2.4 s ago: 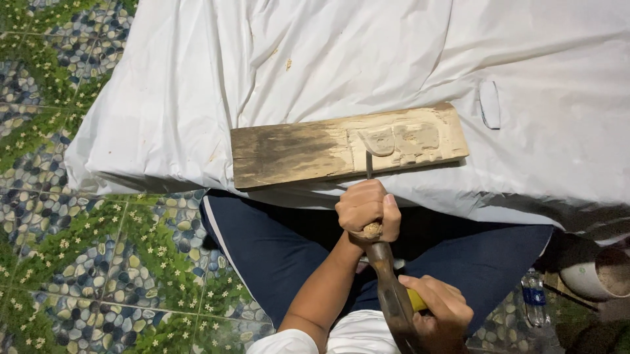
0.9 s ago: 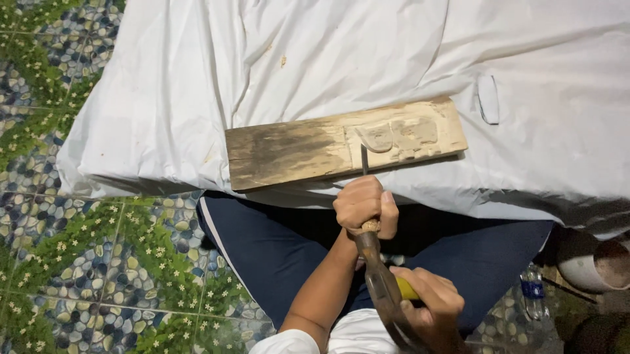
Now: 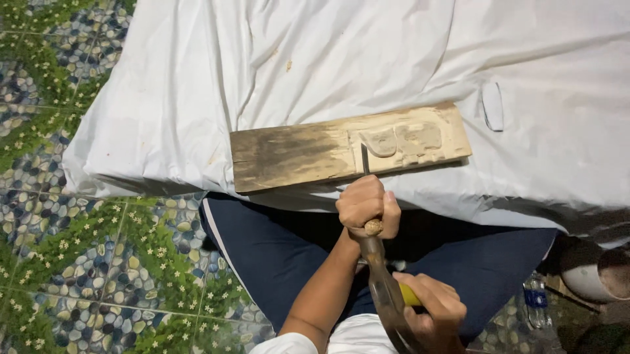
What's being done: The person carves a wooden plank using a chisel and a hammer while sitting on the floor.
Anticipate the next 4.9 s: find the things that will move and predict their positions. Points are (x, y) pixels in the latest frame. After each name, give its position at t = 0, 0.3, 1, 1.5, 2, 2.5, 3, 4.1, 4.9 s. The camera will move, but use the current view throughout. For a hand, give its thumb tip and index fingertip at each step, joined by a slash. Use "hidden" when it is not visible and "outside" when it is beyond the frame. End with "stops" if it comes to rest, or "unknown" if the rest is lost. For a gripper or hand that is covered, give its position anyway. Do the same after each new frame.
wood-handled chisel: (369, 187) (366, 183) (368, 180) (359, 175) (348, 171) (347, 169) (348, 169) (349, 167) (367, 171)
claw hammer with yellow handle: (391, 293) (390, 291) (392, 280) (389, 280) (381, 281) (381, 277) (372, 280) (348, 262) (382, 283)
left hand: (389, 187)/(375, 221) (386, 184)/(373, 217) (391, 180)/(378, 212) (382, 177)/(367, 207) (365, 174)/(350, 201) (357, 173)/(347, 202) (351, 171)/(344, 202) (356, 166)/(345, 199) (380, 167)/(368, 203)
right hand: (405, 298)/(397, 278) (402, 297)/(396, 274) (403, 291)/(396, 269) (402, 283)/(395, 268) (397, 286)/(388, 268) (395, 286)/(387, 266) (389, 294)/(380, 264) (364, 283)/(359, 253) (408, 302)/(393, 271)

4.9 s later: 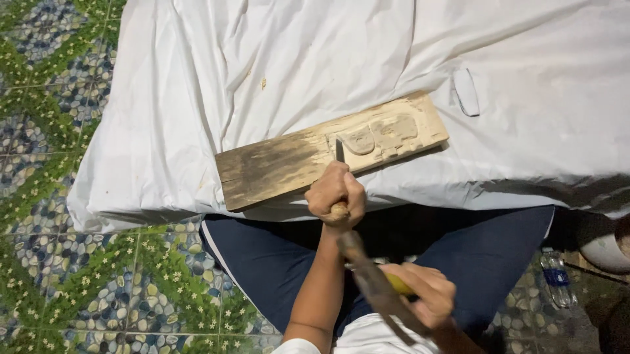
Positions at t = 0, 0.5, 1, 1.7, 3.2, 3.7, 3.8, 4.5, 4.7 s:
wood-handled chisel: (340, 176) (410, 190) (407, 177) (405, 168) (416, 160) stops
claw hammer with yellow handle: (377, 282) (502, 274) (533, 254) (518, 220) (532, 250) (544, 236) (546, 236) (558, 236) (558, 235)
left hand: (351, 171)/(345, 206) (453, 187)/(434, 218) (463, 165)/(435, 198) (473, 159)/(440, 189) (472, 141)/(450, 173) (473, 137)/(452, 170) stops
right hand: (404, 297)/(388, 269) (494, 284)/(493, 287) (525, 275)/(516, 268) (508, 232)/(492, 227) (514, 266)/(504, 290) (536, 257)/(505, 251) (534, 255)/(501, 250) (547, 252)/(499, 245) (540, 249)/(503, 245)

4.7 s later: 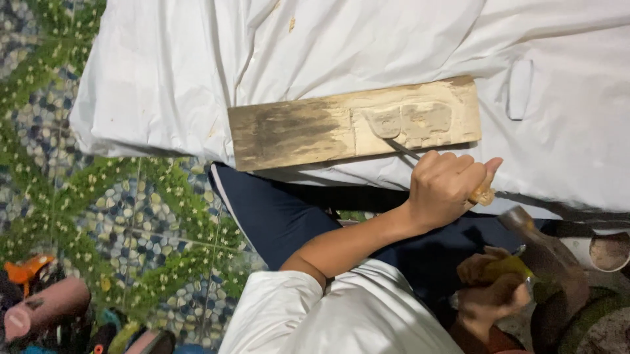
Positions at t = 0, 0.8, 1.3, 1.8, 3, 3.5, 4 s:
claw hammer with yellow handle: (537, 261) (531, 251) (526, 254) (518, 254) (520, 262) (515, 259) (505, 259)
left hand: (498, 162)/(465, 188) (498, 160)/(463, 186) (497, 161)/(465, 185) (495, 159)/(462, 186) (493, 163)/(459, 188) (493, 161)/(458, 188) (484, 159)/(457, 184)
right hand: (515, 269)/(484, 252) (508, 263)/(484, 245) (507, 268)/(484, 247) (502, 269)/(479, 246) (486, 267)/(474, 257) (478, 251)/(477, 250) (468, 250)/(468, 263)

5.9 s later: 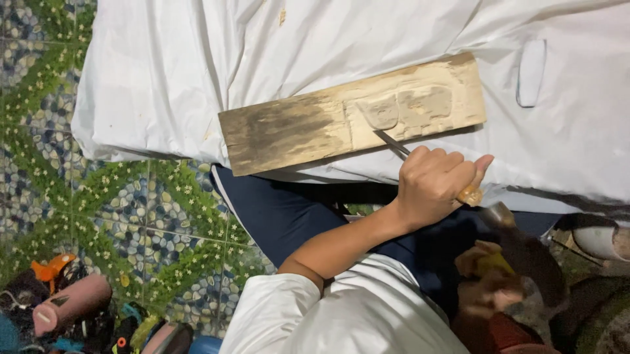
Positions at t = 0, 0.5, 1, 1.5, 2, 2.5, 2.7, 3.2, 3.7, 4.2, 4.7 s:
wood-handled chisel: (423, 164) (418, 164) (419, 164) (417, 163) (411, 166) (411, 165) (410, 165) (410, 164) (406, 161) (403, 159) (398, 155)
claw hammer with yellow handle: (520, 255) (517, 252) (515, 250) (508, 251) (504, 261) (495, 271) (493, 272) (494, 270) (490, 265) (485, 258) (480, 251)
left hand: (488, 159)/(453, 186) (482, 158)/(446, 186) (484, 159)/(448, 185) (478, 159)/(447, 188) (468, 160)/(436, 194) (464, 161)/(440, 191) (461, 161)/(434, 195) (461, 157)/(434, 193) (457, 154)/(430, 189) (454, 149)/(428, 184) (450, 146)/(424, 180)
right hand: (504, 265)/(478, 246) (480, 248)/(485, 247) (482, 248)/(482, 245) (498, 274)/(474, 242) (481, 275)/(472, 249) (481, 267)/(461, 244) (479, 278)/(461, 270) (477, 258)/(459, 257) (476, 262)/(463, 249) (475, 263)/(456, 262) (472, 257)/(454, 246)

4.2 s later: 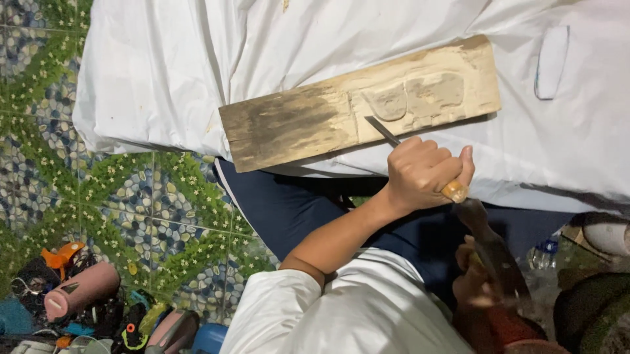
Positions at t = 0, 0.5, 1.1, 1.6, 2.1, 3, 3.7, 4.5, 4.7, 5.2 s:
wood-handled chisel: (411, 155) (406, 151) (412, 164) (407, 165) (402, 163) (390, 164) (395, 165) stops
claw hammer with yellow handle: (493, 256) (488, 249) (503, 258) (477, 265) (461, 277) (420, 274) (424, 280) (424, 288) (424, 284) (424, 276)
left hand: (466, 145)/(438, 182) (463, 142)/(434, 178) (468, 163)/(436, 194) (455, 178)/(430, 201) (440, 180)/(414, 199) (420, 187)/(394, 201) (423, 182)/(401, 200) (421, 183)/(400, 198) (422, 183)/(400, 199) (426, 180)/(407, 198)
right hand: (483, 262)/(463, 259) (480, 255)/(461, 243) (487, 258)/(476, 250) (489, 255)/(507, 271) (423, 260)/(437, 252) (428, 271)/(430, 252) (439, 284)/(431, 256) (438, 284)/(428, 257) (433, 279)/(427, 258) (448, 294)/(429, 253)

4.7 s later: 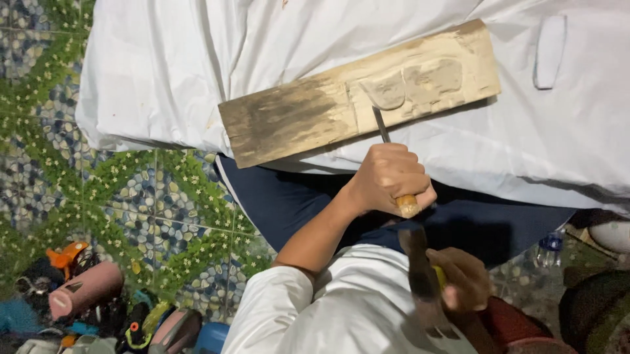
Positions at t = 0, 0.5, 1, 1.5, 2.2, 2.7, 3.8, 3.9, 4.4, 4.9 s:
wood-handled chisel: (392, 156) (396, 156) (391, 152) (391, 149) (390, 148) (391, 146) (381, 131) (378, 135) (435, 151) (498, 126)
claw hammer with yellow handle: (425, 278) (425, 270) (419, 266) (422, 262) (418, 267) (430, 277) (422, 258) (419, 248) (494, 266) (579, 217)
left hand: (421, 175)/(399, 190) (425, 172)/(406, 189) (421, 170)/(399, 187) (420, 168)/(398, 187) (417, 166)/(396, 183) (421, 162)/(399, 183) (413, 146)/(388, 172) (412, 144)/(387, 168) (483, 192)/(473, 192) (553, 161)/(521, 165)
right hand: (434, 273)/(428, 252) (449, 288)/(430, 247) (423, 251)/(424, 241) (429, 256)/(424, 241) (435, 269)/(423, 242) (445, 279)/(431, 249) (435, 256)/(424, 233) (418, 239)/(421, 229) (483, 272)/(472, 264) (565, 252)/(535, 211)

